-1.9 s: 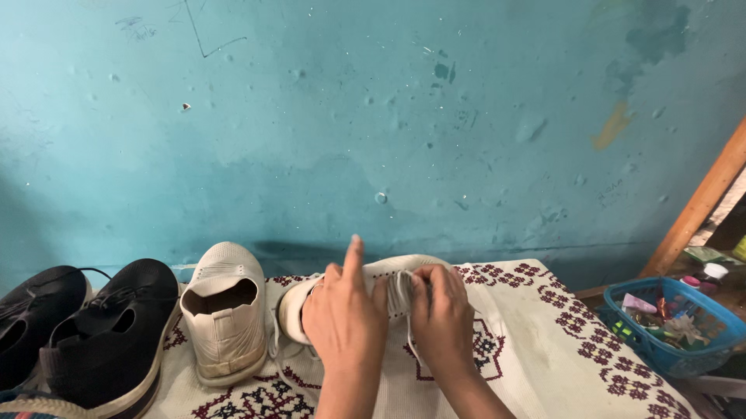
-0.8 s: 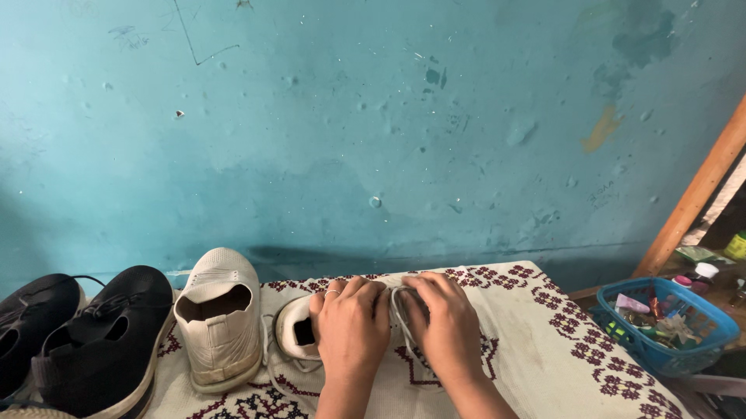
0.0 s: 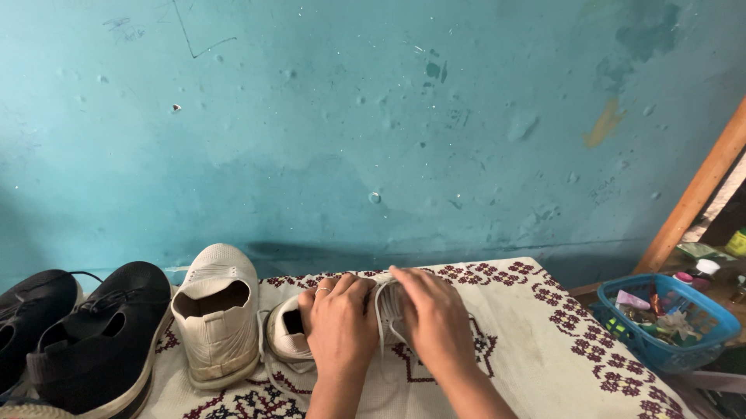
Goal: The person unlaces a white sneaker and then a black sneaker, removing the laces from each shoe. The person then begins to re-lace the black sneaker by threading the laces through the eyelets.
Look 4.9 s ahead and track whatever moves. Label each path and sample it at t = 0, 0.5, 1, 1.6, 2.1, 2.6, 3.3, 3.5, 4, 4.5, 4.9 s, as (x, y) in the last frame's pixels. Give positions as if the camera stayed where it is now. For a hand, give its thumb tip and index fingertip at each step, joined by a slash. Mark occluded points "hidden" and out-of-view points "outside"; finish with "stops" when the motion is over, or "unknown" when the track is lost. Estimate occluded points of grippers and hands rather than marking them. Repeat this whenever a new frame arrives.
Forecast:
white knit sneaker: (367, 312) (362, 315) (363, 315) (365, 314) (365, 316) (365, 320) stops
white shoelace: (388, 312) (407, 322) (390, 321) (406, 319) (396, 323) (396, 314) (395, 316) (395, 323) (398, 322) (399, 320) (411, 320)
left hand: (374, 293)/(368, 288) (376, 290)/(371, 290) (377, 291)/(370, 291) (377, 293)/(371, 292) (378, 295)/(374, 294) (380, 294)/(375, 298) stops
right hand: (404, 294)/(396, 267) (463, 277)/(463, 273) (402, 291)/(400, 279) (444, 284)/(443, 262) (402, 291)/(401, 284) (403, 292)/(406, 285) (404, 286)/(410, 286) (401, 308)/(404, 304) (409, 286)/(416, 287) (412, 292)/(414, 291) (443, 290)/(442, 290)

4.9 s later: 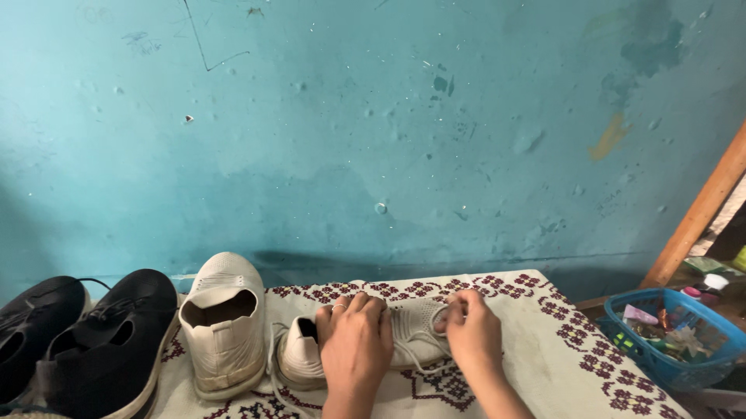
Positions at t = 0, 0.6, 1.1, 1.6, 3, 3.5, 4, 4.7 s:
white knit sneaker: (369, 339) (365, 344) (365, 335) (350, 328) (356, 327) (370, 324) (357, 331) (358, 334)
white shoelace: (417, 333) (407, 345) (403, 328) (435, 314) (402, 311) (453, 308) (402, 303) (402, 310)
left hand: (386, 312)/(380, 313) (379, 310)/(349, 312) (369, 325)/(375, 311) (360, 321)/(361, 310) (380, 311)/(381, 304) (383, 305)/(389, 299) (385, 318)/(379, 310) (396, 321)/(386, 318)
right hand: (450, 304)/(449, 303) (412, 337)/(411, 320) (426, 314)/(427, 309) (487, 312)/(488, 305) (417, 310)/(415, 302) (473, 294)/(470, 294) (419, 305)/(415, 288) (419, 313)/(419, 309)

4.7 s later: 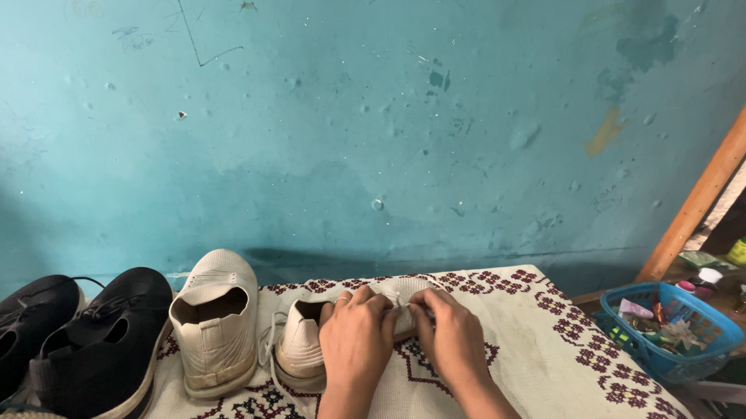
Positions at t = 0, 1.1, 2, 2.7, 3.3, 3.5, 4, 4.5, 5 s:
left hand: (394, 313)/(385, 311) (392, 313)/(391, 310) (400, 313)/(404, 292) (402, 310)/(398, 307) (388, 312)/(402, 299) (387, 310)/(400, 297) (402, 322)/(400, 301) (394, 318)/(388, 308) (399, 318)/(393, 313)

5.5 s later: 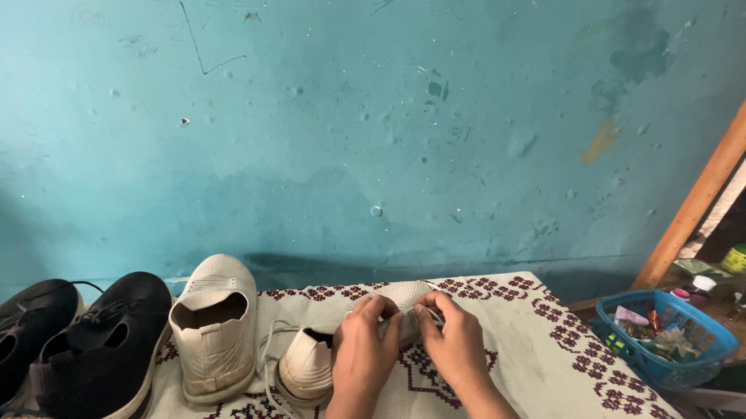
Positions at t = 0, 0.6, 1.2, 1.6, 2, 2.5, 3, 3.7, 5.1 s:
white knit sneaker: (357, 338) (357, 336) (354, 337) (354, 337) (349, 338) (341, 336) (352, 337) (288, 270) (296, 332)
white shoelace: (409, 313) (417, 309) (439, 331) (440, 333) (441, 336) (430, 343) (429, 343) (417, 342) (340, 395)
black sneaker with white sole: (103, 347) (103, 347) (103, 347) (103, 347) (103, 347) (103, 347) (103, 347) (103, 347) (301, 242)
left hand: (398, 315)/(390, 314) (401, 320)/(395, 316) (399, 316)/(394, 315) (402, 326)/(387, 313) (378, 368)/(337, 313) (318, 335)/(292, 308) (323, 327)/(319, 321) (257, 301)/(248, 282) (314, 232)/(291, 248)
right hand: (417, 307)/(419, 303) (420, 303)/(420, 302) (458, 299)/(452, 292) (455, 301)/(449, 291) (421, 331)/(451, 301) (427, 334)/(434, 309) (416, 339)/(434, 305) (415, 335)/(418, 313) (312, 275)/(320, 249)

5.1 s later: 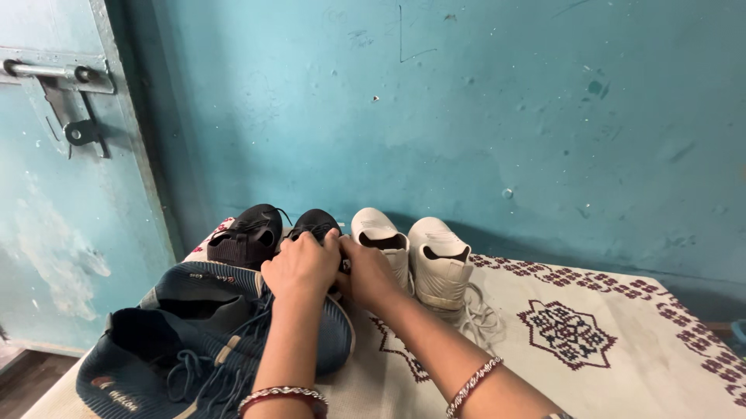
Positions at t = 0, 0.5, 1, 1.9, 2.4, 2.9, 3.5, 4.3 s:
black sneaker with white sole: (319, 242) (338, 215) (393, 247) (420, 294) (428, 321) (429, 336) stops
black shoelace: hidden (331, 184) (397, 223) (414, 261) (435, 289) (422, 312) (458, 298) (444, 293)
left hand: (332, 232)/(310, 248) (340, 196)/(307, 189) (390, 250)/(365, 228) (407, 288)/(391, 287) (418, 307)/(401, 270) (413, 324)/(414, 316) (405, 304)/(377, 303) (411, 318)/(382, 289)
right hand: (330, 273)/(338, 248) (362, 241)/(376, 231) (412, 279)/(425, 268) (433, 267)/(437, 244) (447, 295)/(448, 277) (436, 321)/(428, 309) (488, 291)/(480, 293) (458, 313)/(464, 286)

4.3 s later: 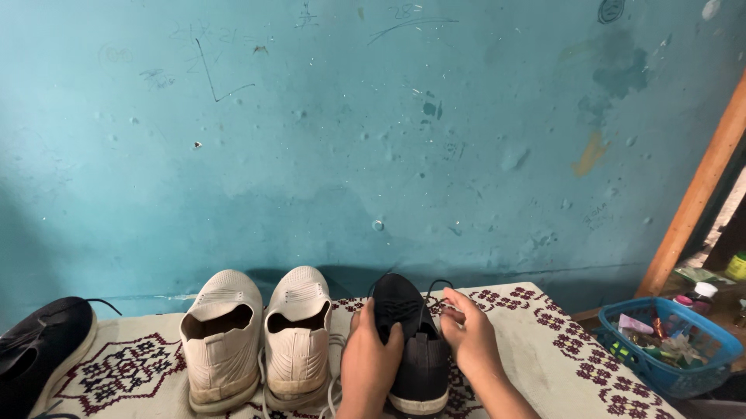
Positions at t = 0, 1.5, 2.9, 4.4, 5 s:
black sneaker with white sole: (410, 342) (422, 325) (412, 321) stops
black shoelace: (429, 297) (430, 298) (412, 298) (429, 292) (408, 297)
left hand: (397, 323)/(368, 296) (419, 306)/(401, 286) (395, 298)/(396, 301) (391, 305)/(366, 273) (397, 311)/(374, 276)
right hand: (445, 316)/(449, 290) (443, 306)/(450, 293) (412, 320)/(423, 306) (461, 284)/(453, 288) (418, 312)/(420, 302)

